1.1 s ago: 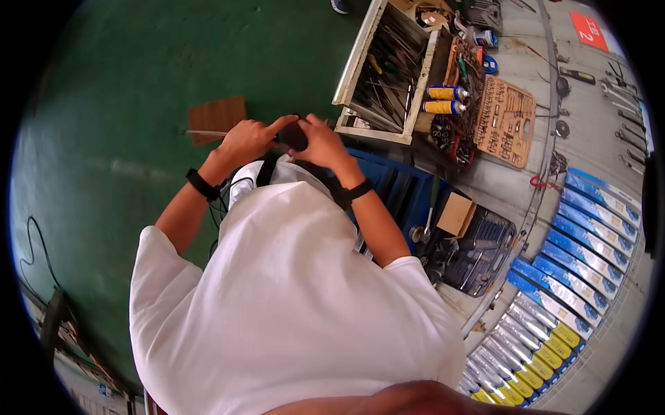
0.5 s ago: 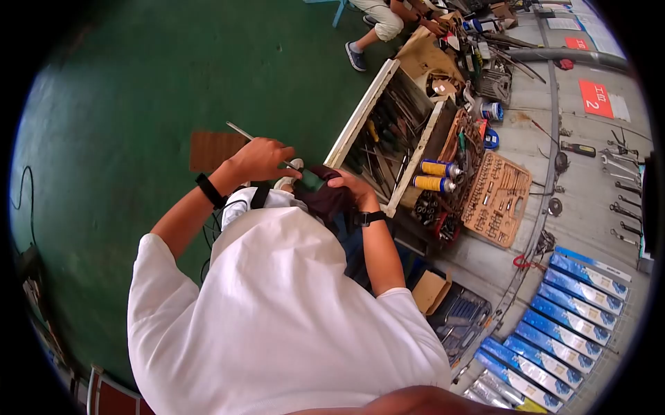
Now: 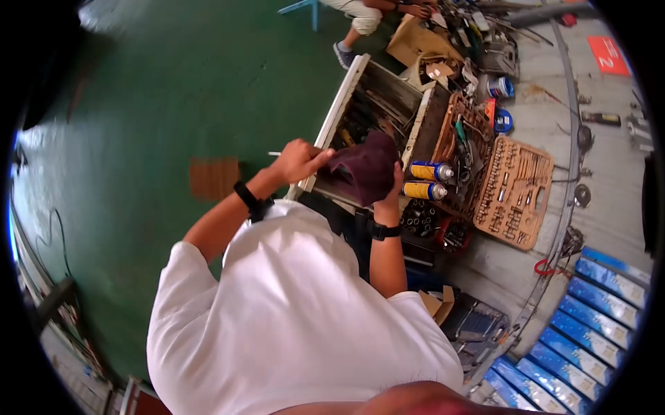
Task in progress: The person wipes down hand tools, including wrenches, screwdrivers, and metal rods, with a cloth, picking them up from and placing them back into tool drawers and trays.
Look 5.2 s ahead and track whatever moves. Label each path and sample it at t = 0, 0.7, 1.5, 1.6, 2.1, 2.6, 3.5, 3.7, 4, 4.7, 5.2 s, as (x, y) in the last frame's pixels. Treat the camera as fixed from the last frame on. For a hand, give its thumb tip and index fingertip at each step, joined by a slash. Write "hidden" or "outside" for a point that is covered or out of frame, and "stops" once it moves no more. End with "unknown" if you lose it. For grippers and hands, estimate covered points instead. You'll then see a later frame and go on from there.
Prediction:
dark maroon cloth: (365, 168) (431, 193) (409, 160) (402, 151) (365, 210) (321, 219) (313, 216) (316, 216) (318, 192) (314, 188) (353, 185)
green-handled screwdriver: (317, 159) (393, 169) (394, 131) (386, 131) (373, 123) (364, 180) (350, 214) (351, 212) (353, 197) (342, 189) (358, 181)
long red-handled screwdriver: hidden hidden hidden hidden hidden hidden (370, 170) (373, 171) (371, 168) (366, 133) (363, 135)
left hand: (333, 155)/(312, 166) (391, 177)/(375, 176) (391, 143)/(380, 135) (381, 142)/(373, 133) (379, 126)/(362, 118) (364, 174)/(372, 168) (350, 175)/(356, 162) (350, 176)/(357, 161) (349, 168)/(347, 165) (328, 109)/(323, 117) (334, 112)/(326, 116)
right hand: (396, 161)/(369, 146) (458, 191)/(423, 170) (429, 180)/(426, 167) (414, 167)/(416, 159) (381, 204)/(380, 211) (343, 214)/(342, 228) (339, 218)/(324, 220) (341, 215)/(324, 215) (342, 185)/(327, 197) (330, 174)/(322, 191) (352, 182)/(384, 177)

